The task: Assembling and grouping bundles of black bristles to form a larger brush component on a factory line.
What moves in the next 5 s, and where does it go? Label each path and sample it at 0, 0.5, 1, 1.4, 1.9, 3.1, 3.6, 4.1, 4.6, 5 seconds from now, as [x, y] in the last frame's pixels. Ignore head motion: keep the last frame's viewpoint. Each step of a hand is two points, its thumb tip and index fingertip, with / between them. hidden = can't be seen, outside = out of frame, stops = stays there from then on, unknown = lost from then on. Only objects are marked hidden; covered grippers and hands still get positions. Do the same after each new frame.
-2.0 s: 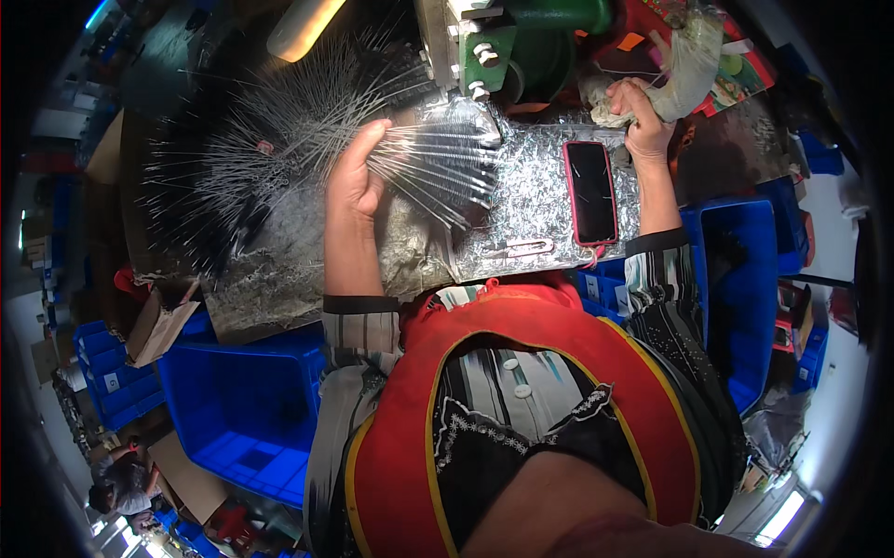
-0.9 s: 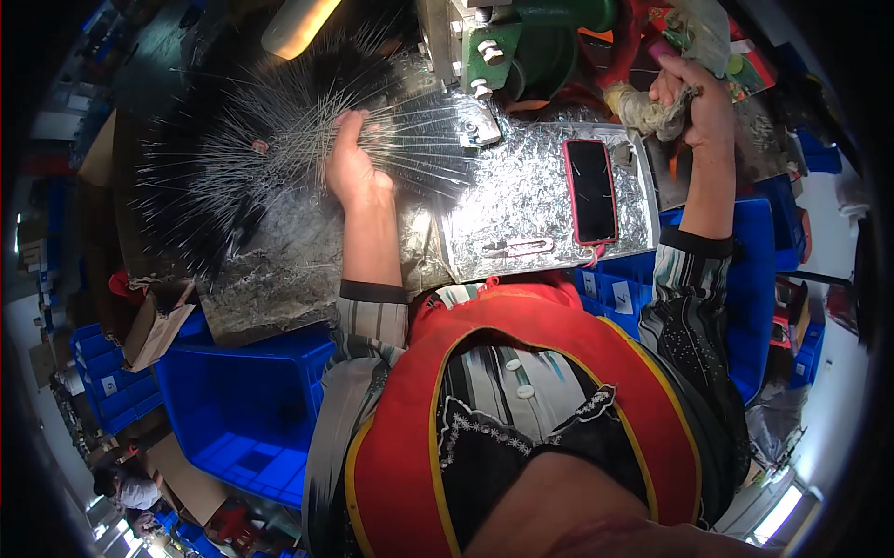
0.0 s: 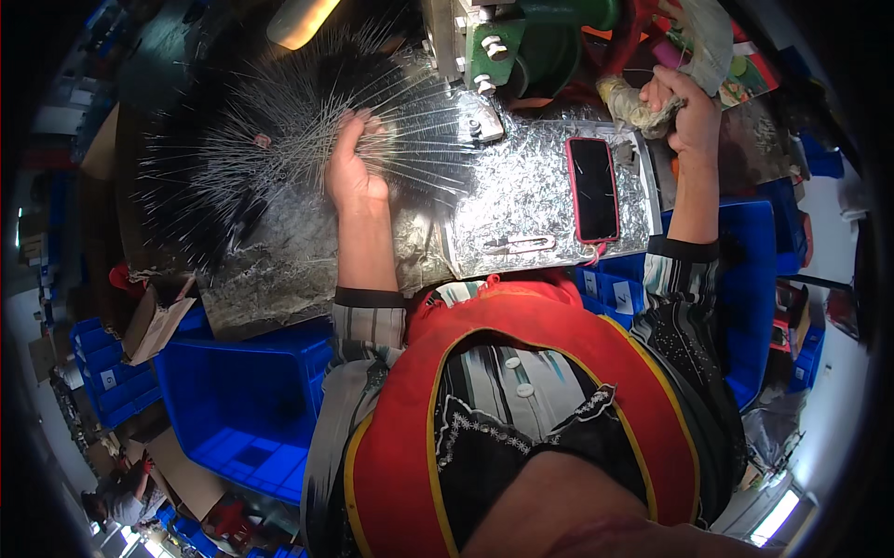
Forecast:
left hand: [356, 119]/[351, 112] [365, 117]/[360, 105] [362, 120]/[358, 109] [369, 118]/[374, 112] [354, 121]/[356, 114] [361, 108]/[361, 100] [357, 120]/[354, 112] [369, 115]/[365, 107] [370, 112]/[360, 103] [363, 112]/[358, 104]
right hand: [659, 67]/[666, 93] [645, 80]/[643, 83] [662, 62]/[668, 85] [641, 81]/[638, 91] [655, 70]/[659, 92] [647, 78]/[644, 93] [663, 61]/[677, 94] [639, 81]/[637, 90] [664, 58]/[680, 94] [644, 76]/[645, 90]

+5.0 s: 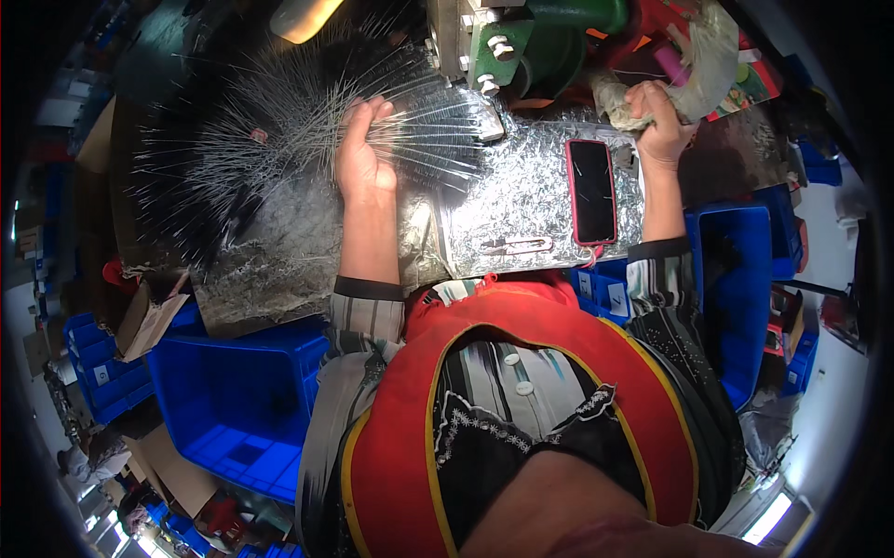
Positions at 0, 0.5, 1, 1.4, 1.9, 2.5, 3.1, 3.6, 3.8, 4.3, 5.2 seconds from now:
cloth-wrapped red press handwheel: [693, 78] [695, 76] [684, 61] [695, 84] [687, 61] [692, 82] [692, 63] [686, 61] stops
left hand: [365, 107]/[359, 99] [377, 112]/[372, 101] [373, 110]/[361, 101] [371, 105]/[359, 98] [365, 102]/[355, 97] [387, 114]/[385, 104] [376, 120]/[363, 98] [386, 111]/[371, 91] [385, 110]/[369, 90] [374, 117]/[358, 96] [368, 110]/[351, 95]
right hand: [651, 82]/[651, 96] [655, 81]/[656, 101] [667, 71]/[674, 97] [647, 89]/[641, 94] [673, 69]/[682, 98] [642, 86]/[639, 99] [669, 69]/[680, 101] [676, 63]/[687, 95] [676, 66]/[683, 92] [664, 78]/[665, 103] [664, 74]/[668, 99]

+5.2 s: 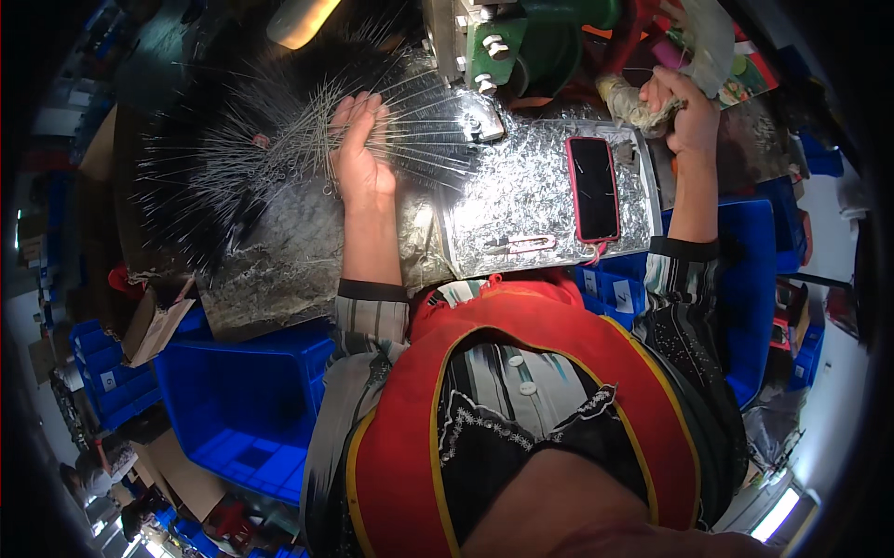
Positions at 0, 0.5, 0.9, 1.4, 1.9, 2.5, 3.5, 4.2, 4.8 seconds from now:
cloth-wrapped red press handwheel: [683, 59] [694, 77] [695, 76] [691, 59] [699, 75] [685, 55] [686, 51] [685, 61] [697, 74]
left hand: [370, 110]/[353, 96] [368, 103]/[358, 95] [390, 111]/[378, 99] [380, 110]/[368, 103] [385, 106]/[377, 99] [381, 109]/[377, 105] [378, 101]/[368, 101] [368, 104]/[359, 102] [373, 101]/[363, 96]
right hand: [665, 69]/[670, 94] [644, 84]/[640, 92] [648, 87]/[643, 100] [671, 66]/[682, 100] [654, 79]/[654, 99] [663, 66]/[673, 92] [676, 55]/[685, 81] [662, 74]/[661, 90] [646, 88]/[639, 87]

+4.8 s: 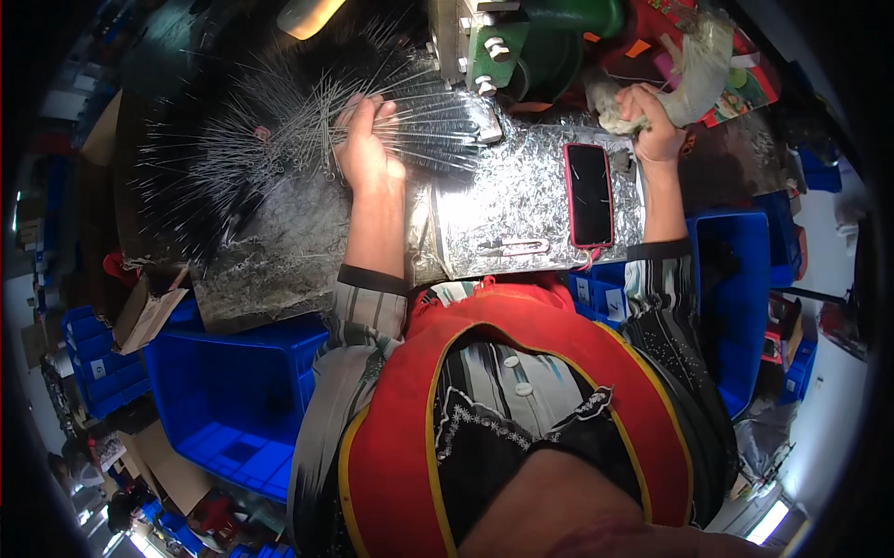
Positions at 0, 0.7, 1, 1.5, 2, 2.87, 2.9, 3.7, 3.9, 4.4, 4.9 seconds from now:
cloth-wrapped red press handwheel: [689, 81] [679, 59] [680, 62] [680, 62] [683, 62] [687, 70] [682, 69] stops
left hand: [369, 103]/[360, 98] [369, 102]/[365, 96] [369, 103]/[366, 98] [386, 110]/[370, 99] [381, 110]/[364, 99] [376, 104]/[362, 96] [372, 106]/[358, 98] [375, 106]/[363, 96] [373, 105]/[362, 97] [378, 103]/[364, 95] [371, 105]/[358, 98]
right hand: [638, 95]/[631, 94] [664, 67]/[674, 95] [658, 75]/[662, 97] [655, 74]/[660, 96] [663, 71]/[670, 96] [648, 92]/[643, 104] [652, 88]/[647, 101] [651, 83]/[651, 100] [660, 75]/[667, 102] [664, 71]/[671, 97] [657, 74]/[663, 99]

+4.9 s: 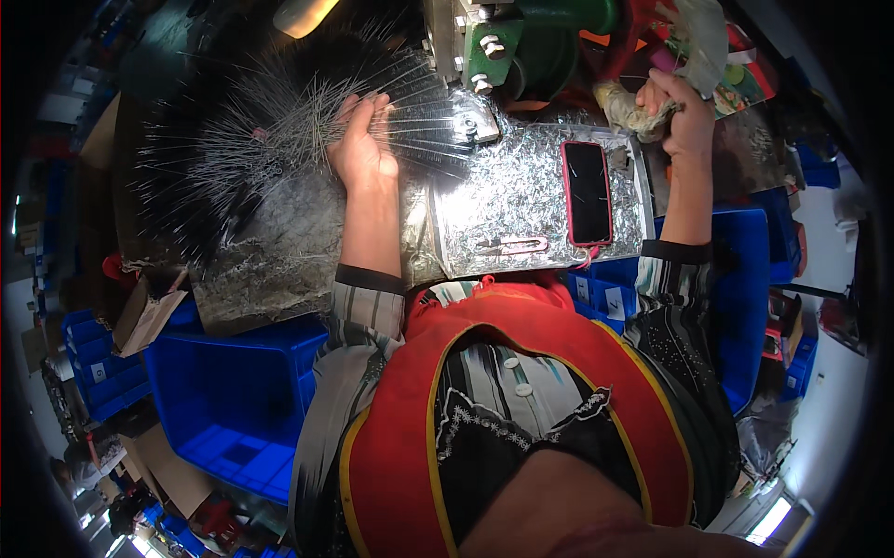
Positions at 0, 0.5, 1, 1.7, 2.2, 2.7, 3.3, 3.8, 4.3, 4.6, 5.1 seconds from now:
cloth-wrapped red press handwheel: [680, 63] [690, 79] [681, 57] [685, 66] [682, 60] [685, 64] [682, 56] [686, 65] [682, 58] [685, 65] [686, 65]
left hand: [373, 102]/[360, 95] [372, 97]/[360, 92] [364, 95]/[354, 91] [389, 102]/[369, 92] [384, 101]/[363, 92] [388, 93]/[374, 86] [391, 84]/[373, 80] [378, 98]/[370, 91] [387, 92]/[373, 84] [386, 89]/[373, 84] [395, 102]/[389, 98]
right hand: [660, 72]/[665, 98] [633, 97]/[628, 91] [673, 66]/[677, 88] [658, 80]/[658, 100] [664, 73]/[666, 95] [660, 83]/[652, 90] [667, 69]/[671, 90] [658, 81]/[654, 95] [669, 68]/[675, 91] [659, 82]/[659, 101] [659, 77]/[666, 106]

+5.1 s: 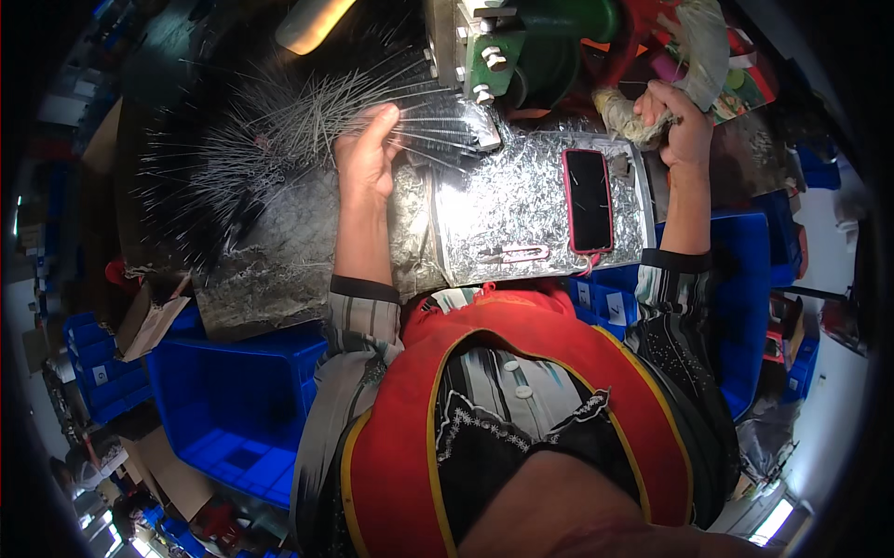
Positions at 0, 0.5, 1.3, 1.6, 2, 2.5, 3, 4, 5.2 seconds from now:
left hand: [394, 112]/[389, 108] [390, 109]/[382, 106] [380, 108]/[372, 100] [381, 109]/[372, 102] [389, 108]/[375, 98] [386, 103]/[373, 96] [388, 99]/[374, 92] [382, 108]/[369, 99] [403, 100]/[386, 93]

